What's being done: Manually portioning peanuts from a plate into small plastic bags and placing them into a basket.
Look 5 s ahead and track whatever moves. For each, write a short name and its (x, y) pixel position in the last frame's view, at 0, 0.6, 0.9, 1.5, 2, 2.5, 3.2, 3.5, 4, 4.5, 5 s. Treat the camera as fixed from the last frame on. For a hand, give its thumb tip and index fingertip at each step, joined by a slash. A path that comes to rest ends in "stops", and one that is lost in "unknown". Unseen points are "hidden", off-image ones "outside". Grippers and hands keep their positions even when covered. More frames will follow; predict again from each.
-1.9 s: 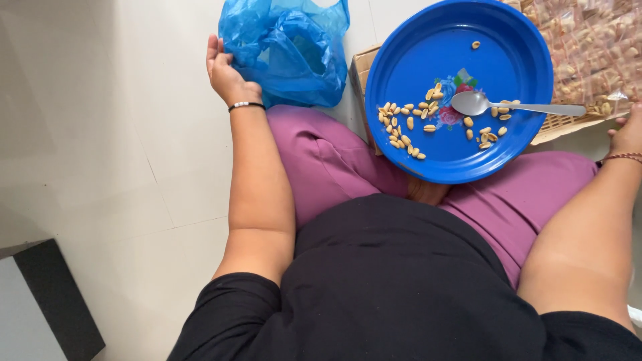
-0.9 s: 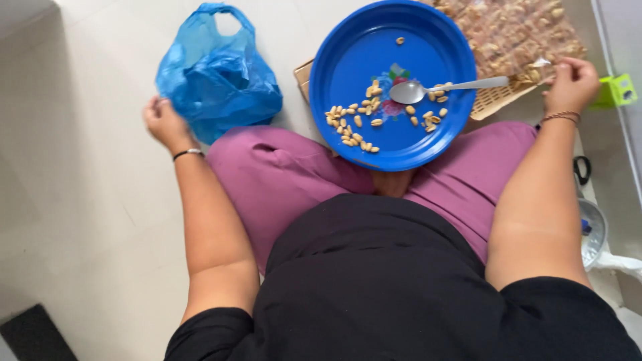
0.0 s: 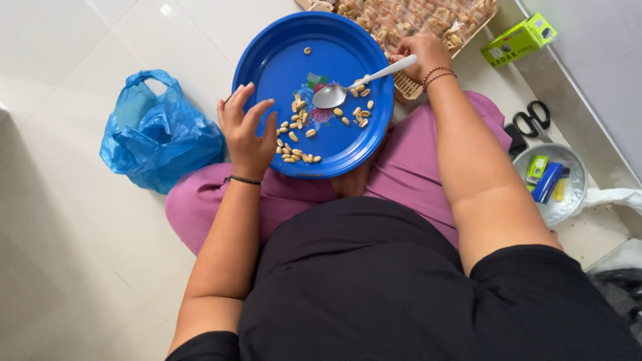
small clear peanut packet: hidden (426, 28) (324, 75) (275, 123) (279, 110) (284, 112) (283, 110) (283, 99) (292, 109) (292, 106) (288, 111)
left hand: (274, 113)/(273, 104) (270, 110)/(268, 100) (308, 127)/(277, 93) (298, 128)/(283, 105) (287, 113)/(279, 96) (279, 107)/(279, 101) (291, 110)/(280, 93) (286, 107)/(278, 84) (308, 120)/(296, 95) (296, 113)/(289, 98) (288, 108)/(285, 104)
right hand: (396, 58)/(402, 57) (455, 3)/(462, 5) (346, 73)/(348, 71) (282, 115)/(283, 114) (293, 103)/(294, 101) (296, 102)/(297, 106) (292, 102)/(295, 103) (295, 107)/(292, 88) (294, 128)/(287, 93) (300, 101)/(302, 95) (294, 107)/(292, 104)

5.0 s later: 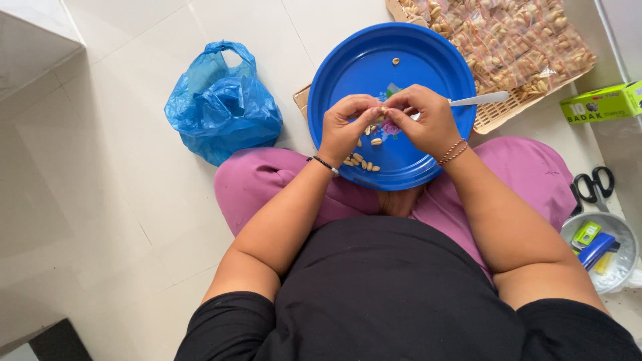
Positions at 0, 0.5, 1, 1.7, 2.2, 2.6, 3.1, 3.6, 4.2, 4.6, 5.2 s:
small clear peanut packet: (380, 111) (374, 99) (354, 83) (343, 80) (341, 82) (332, 63) stops
small clear peanut packet: hidden hidden hidden hidden hidden hidden hidden (461, 62) (377, 97) (375, 92) (365, 86)
left hand: (378, 108)/(377, 104) (382, 106)/(373, 90) (362, 92)/(349, 80) (358, 94)/(314, 63) (361, 98)/(329, 64) (361, 100)/(338, 68) (360, 106)/(348, 76) (391, 114)/(383, 85) (365, 92)/(366, 88) (380, 98)/(370, 85) (375, 97)/(361, 72)
right hand: (387, 109)/(387, 106) (377, 118)/(384, 104) (401, 93)/(386, 84) (353, 96)/(353, 82) (366, 84)/(372, 57) (552, 77)/(553, 77) (530, 76)/(531, 77) (486, 63)/(487, 60) (371, 123)/(372, 91) (366, 111)/(379, 95) (368, 113)/(384, 89)

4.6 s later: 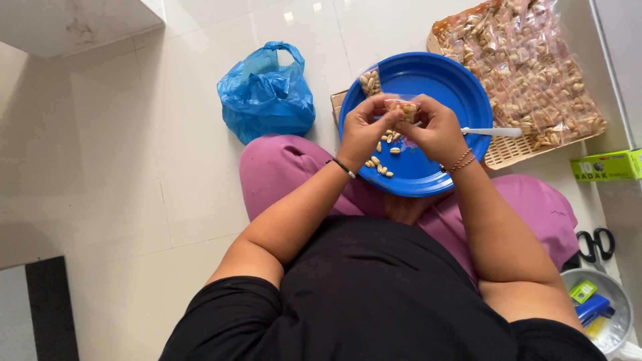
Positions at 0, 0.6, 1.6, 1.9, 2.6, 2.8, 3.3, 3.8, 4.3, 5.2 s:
small clear peanut packet: (402, 110) (395, 102) (396, 116) (411, 79) (387, 65) stops
small clear peanut packet: hidden hidden hidden hidden hidden hidden hidden hidden (557, 94) (389, 100)
left hand: (406, 112)/(400, 100) (402, 111)/(395, 87) (393, 112)/(402, 103) (355, 88)/(353, 68) (377, 105)/(384, 91) (378, 103)/(385, 92) (382, 103)/(389, 91) (384, 105)/(390, 91) (383, 106)/(386, 92) (397, 107)/(398, 79)
right hand: (392, 122)/(406, 112) (393, 124)/(412, 106) (385, 130)/(394, 118) (405, 93)/(418, 82) (403, 70)/(412, 47) (534, 62)/(541, 49) (531, 114)/(535, 114) (504, 128)/(502, 126) (581, 89)/(582, 90) (397, 104)/(400, 93)

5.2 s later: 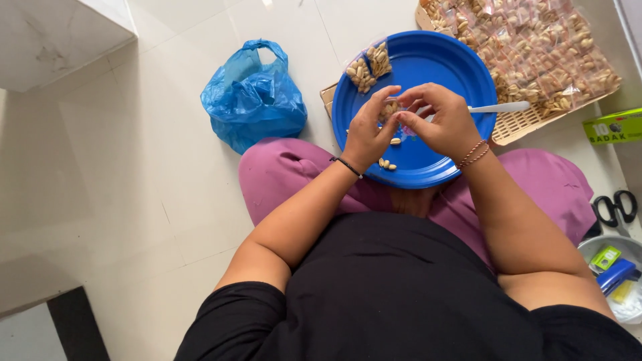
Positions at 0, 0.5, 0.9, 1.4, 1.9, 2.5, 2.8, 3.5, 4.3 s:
small clear peanut packet: (390, 109) (389, 111) (404, 110) (400, 114) (403, 106) (396, 112) (395, 113) (404, 53) (420, 55)
left hand: (399, 114)/(398, 86) (402, 123)/(394, 82) (402, 124)/(401, 111) (405, 122)/(405, 115) (411, 131)/(400, 97) (406, 125)/(401, 95) (408, 129)/(400, 92) (398, 117)/(386, 85) (400, 116)/(394, 92)
right hand: (400, 113)/(401, 101) (404, 112)/(404, 112) (417, 109)/(421, 108) (413, 112)/(417, 114) (409, 110)/(410, 107) (398, 129)/(401, 93) (390, 130)/(396, 113) (394, 66)/(418, 71) (550, 104)/(550, 98)

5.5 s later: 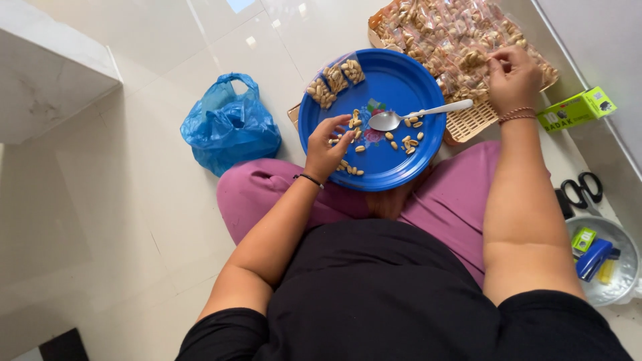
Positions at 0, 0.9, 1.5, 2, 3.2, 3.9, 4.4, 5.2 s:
small clear peanut packet: (473, 60) (352, 123) (358, 119) (359, 117) (358, 125) (364, 114) (377, 65) (377, 63)
left hand: (354, 133)/(350, 117) (364, 128)/(361, 121) (365, 125)/(364, 114) (365, 128)/(361, 118) (373, 124)/(371, 125) (367, 124)/(363, 111) (356, 126)/(353, 112) (353, 124)/(350, 110)
right hand: (492, 60)/(491, 59) (352, 128)/(352, 124) (364, 119)/(366, 117) (367, 117)/(368, 116) (362, 127)/(362, 124) (368, 113)/(371, 114) (378, 56)/(380, 53) (506, 41)/(503, 32)

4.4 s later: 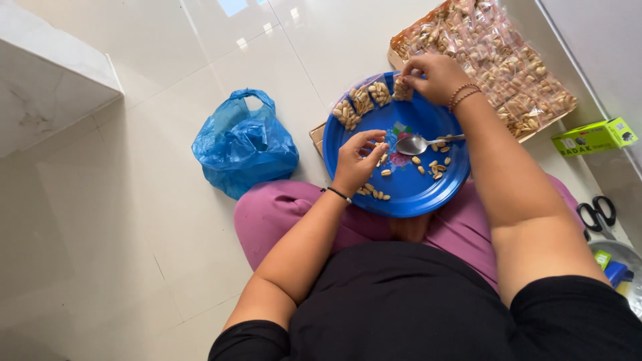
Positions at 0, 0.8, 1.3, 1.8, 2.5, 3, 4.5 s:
small clear peanut packet: hidden hidden hidden hidden (486, 114) (456, 104) (388, 153)
left hand: (387, 148)/(384, 134) (385, 146)/(382, 133) (385, 144)/(385, 134) (382, 146)/(384, 137) (382, 145)/(384, 138) (402, 161)/(390, 127) (394, 163)/(395, 140)
right hand: (406, 79)/(407, 76) (529, 69)/(526, 60) (499, 117)/(499, 111) (495, 118)/(499, 116) (500, 117)/(501, 115) (474, 98)/(474, 102) (398, 153)/(400, 154)

